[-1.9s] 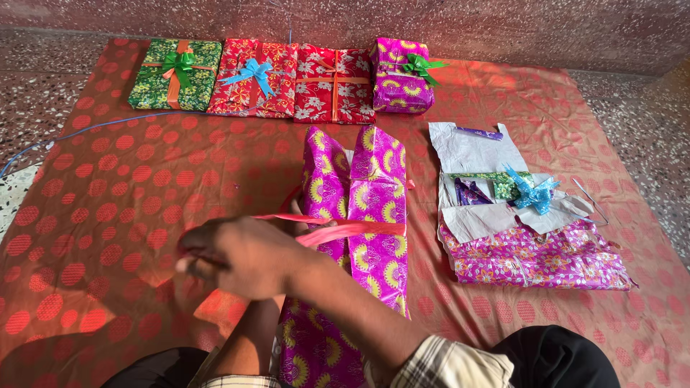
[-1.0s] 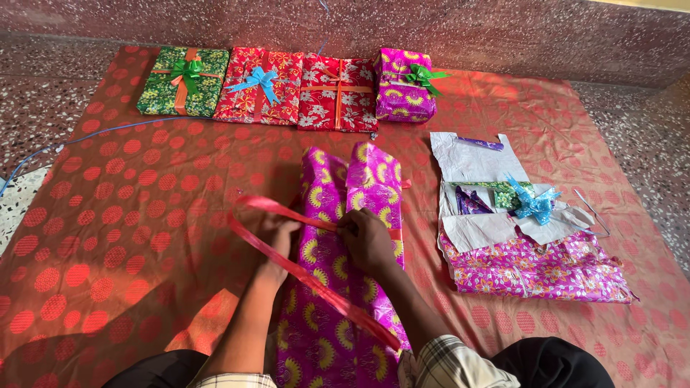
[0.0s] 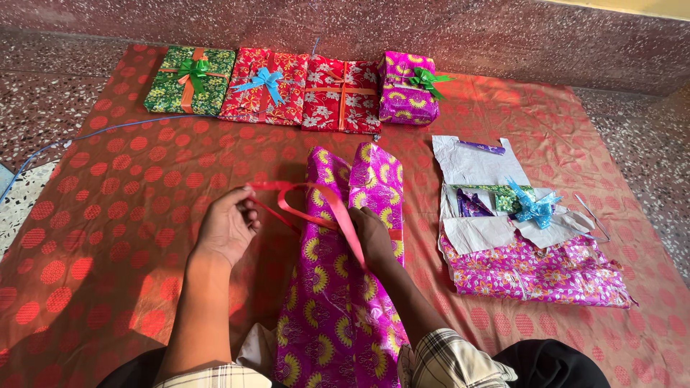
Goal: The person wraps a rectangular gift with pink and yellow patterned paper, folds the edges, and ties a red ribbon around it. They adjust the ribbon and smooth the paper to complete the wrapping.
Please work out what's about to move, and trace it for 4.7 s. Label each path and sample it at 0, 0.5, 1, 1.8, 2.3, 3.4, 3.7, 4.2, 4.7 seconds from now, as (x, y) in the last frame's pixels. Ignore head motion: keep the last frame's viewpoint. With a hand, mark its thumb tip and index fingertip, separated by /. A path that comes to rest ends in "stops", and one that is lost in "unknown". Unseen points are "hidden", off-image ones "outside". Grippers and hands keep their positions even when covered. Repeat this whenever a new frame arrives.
red ribbon: (318, 205) (320, 221) (319, 221) (324, 219) (335, 201) (341, 218) (342, 220) (382, 231) (343, 219)
left hand: (247, 190)/(248, 195) (197, 187)/(202, 184) (293, 228)/(286, 235) (305, 217)/(307, 211) (323, 209)/(317, 210) (306, 203)/(319, 203) (306, 204)/(319, 205) (305, 209)/(316, 209) (299, 204)/(309, 205)
right hand: (343, 229)/(345, 223) (341, 230)/(342, 222) (340, 226)/(340, 221) (342, 229)/(333, 221) (343, 236)/(331, 219) (476, 155)/(438, 145) (364, 202)/(353, 180) (314, 217)/(306, 204) (333, 257)/(328, 244)

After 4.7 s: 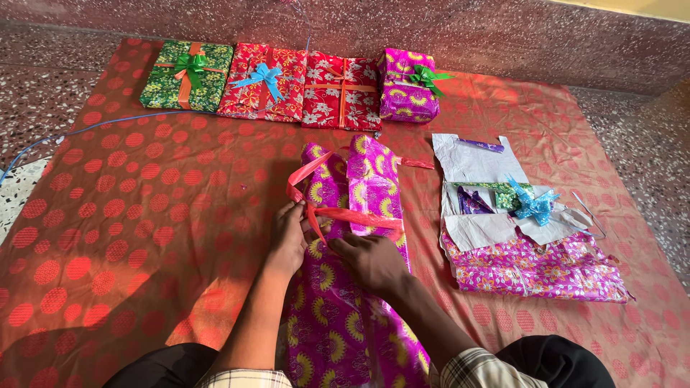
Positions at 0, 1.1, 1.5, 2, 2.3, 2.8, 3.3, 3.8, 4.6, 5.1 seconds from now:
long gift in pink and yellow paper: (341, 269) (350, 262) (349, 259) (349, 258) (349, 257) (354, 255) stops
red ribbon: (345, 217) (334, 222) (336, 231) (336, 216) (341, 213) (352, 216) (359, 224) stops
left hand: (301, 201)/(311, 203) (303, 204)/(311, 209) (302, 209)/(308, 214) (301, 206)/(309, 213) (305, 206)/(311, 213) (302, 207)/(311, 211) (302, 218)/(308, 220) (303, 221)/(305, 222) (302, 225)/(307, 226) (296, 225)/(296, 238)
right hand: (336, 254)/(331, 242) (348, 208)/(339, 198) (338, 224)/(330, 208) (345, 201)/(344, 204) (352, 184)/(345, 185) (387, 192)/(390, 189) (415, 222)/(419, 224) (413, 228)/(414, 232) stops

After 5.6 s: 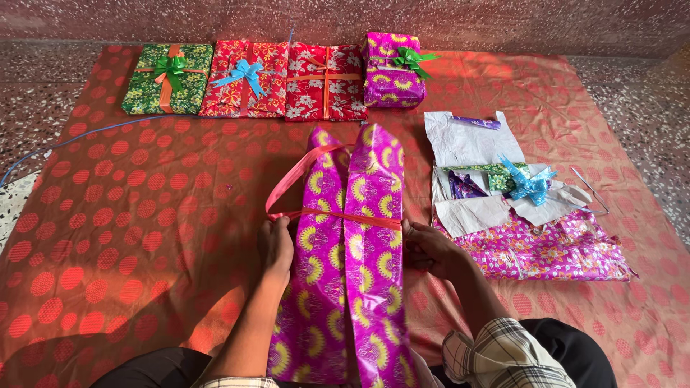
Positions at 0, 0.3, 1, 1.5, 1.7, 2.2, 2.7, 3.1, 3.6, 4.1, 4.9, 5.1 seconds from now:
long gift in pink and yellow paper: (348, 248) (345, 252) (344, 251) (344, 254) (344, 249) (341, 206) (345, 177) (343, 231) (353, 248) (356, 259) (364, 264) (361, 267)
red ribbon: (347, 217) (344, 220) (343, 220) (343, 222) (345, 220) (340, 212) (328, 207) (332, 174) (345, 219) (355, 235) (367, 248) (361, 252)
left hand: (282, 217)/(287, 226) (285, 223)/(287, 230) (284, 222)/(284, 227) (286, 224)/(282, 227) (282, 217)/(281, 219) (274, 192)/(268, 190) (263, 185)/(251, 186) (267, 184)/(258, 177) (291, 219)/(298, 218) (318, 232)/(317, 230) (342, 261)/(326, 260) (340, 258)/(340, 254)
right hand: (405, 222)/(404, 234) (398, 220)/(402, 228) (399, 223)/(399, 234) (397, 229)/(393, 235) (401, 232)/(391, 228) (403, 205)/(390, 187) (424, 203)/(414, 190) (401, 192)/(390, 169) (407, 219)/(392, 207) (410, 232)/(394, 229) (401, 255)/(407, 246) (400, 255)/(403, 246)

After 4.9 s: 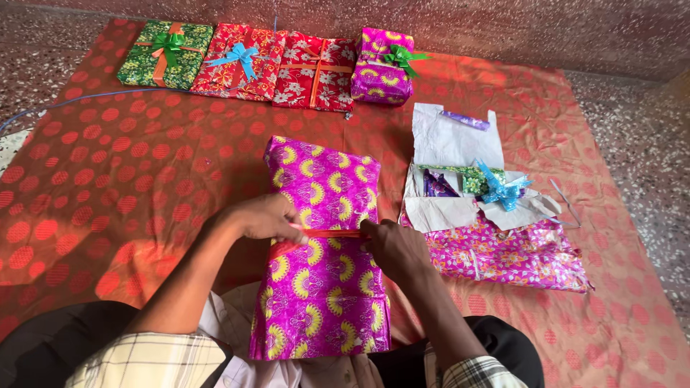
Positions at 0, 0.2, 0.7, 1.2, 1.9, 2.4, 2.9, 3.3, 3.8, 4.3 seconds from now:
red ribbon: (329, 233) (321, 236) (318, 240) (304, 236) (324, 241) (340, 236) (329, 238) (342, 245) (332, 226) (345, 238)
left hand: (302, 242)/(288, 239) (297, 237)/(299, 234) (328, 222)/(338, 214) (375, 226)/(403, 214) (458, 252)/(492, 248) (321, 235)/(316, 230) (312, 226)/(309, 226) (327, 249)/(323, 243) (321, 227)/(318, 229) (323, 229)/(323, 227)
right hand: (361, 244)/(369, 236) (360, 243)/(365, 235) (359, 244)/(363, 237) (368, 248)/(368, 233) (351, 223)/(345, 230) (355, 224)/(358, 230) (334, 234)/(352, 230) (363, 226)/(371, 233) (339, 248)/(346, 242) (377, 219)/(369, 206)

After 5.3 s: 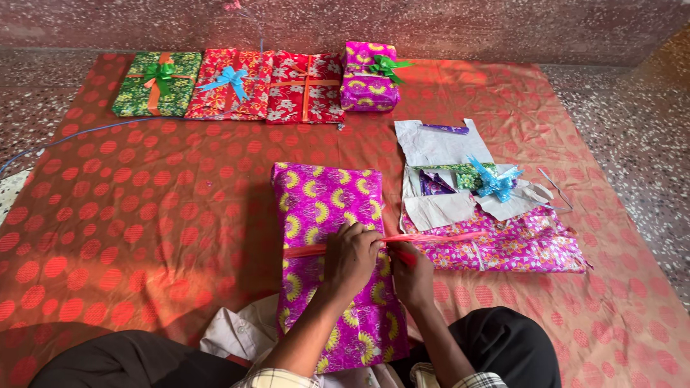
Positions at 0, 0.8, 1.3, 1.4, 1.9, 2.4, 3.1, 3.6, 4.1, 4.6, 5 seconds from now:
red ribbon: (386, 239) (315, 252) (308, 253) (308, 253) (308, 253) (307, 253) (308, 253) (379, 243) (377, 234) (366, 239) (360, 238)
left hand: (380, 241)/(378, 239) (386, 239)/(374, 245) (378, 230)/(375, 238) (378, 229)/(377, 237) (380, 230)/(382, 233) (379, 230)/(383, 232) (377, 235)/(384, 234) (380, 233)/(378, 232) (370, 230)/(365, 231) (356, 237)/(351, 238) (341, 238)/(348, 221)
right hand: (393, 253)/(391, 241) (389, 250)/(392, 243) (385, 250)/(383, 247) (384, 249)/(382, 247) (378, 249)/(386, 242) (380, 242)/(385, 237) (394, 236)/(394, 235) (421, 229)/(424, 226) (429, 231)/(440, 226) (419, 243)/(430, 239) (420, 240)/(419, 222)

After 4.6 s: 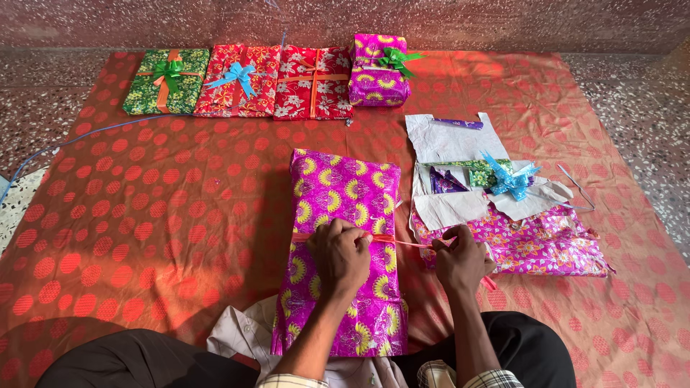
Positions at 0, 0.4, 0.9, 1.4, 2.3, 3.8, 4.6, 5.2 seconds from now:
long gift in pink and yellow paper: (343, 250) (351, 249) (347, 248) (360, 239) (357, 195) (345, 214) stops
red ribbon: (379, 238) (373, 237) (350, 236) (362, 197) (358, 196) (345, 192) stops
left hand: (369, 236)/(363, 237) (353, 237)/(361, 220) (276, 259)/(296, 215) (291, 223)/(303, 194) (274, 183)/(292, 174) (321, 265)/(337, 251) (311, 232)/(290, 221) (317, 250)/(287, 215)
right hand: (434, 243)/(446, 239) (434, 240)/(434, 222) (402, 263)/(394, 231) (418, 246)/(420, 209) (431, 176)/(413, 181) (357, 271)/(358, 235) (375, 241)/(400, 213) (370, 259)/(386, 216)

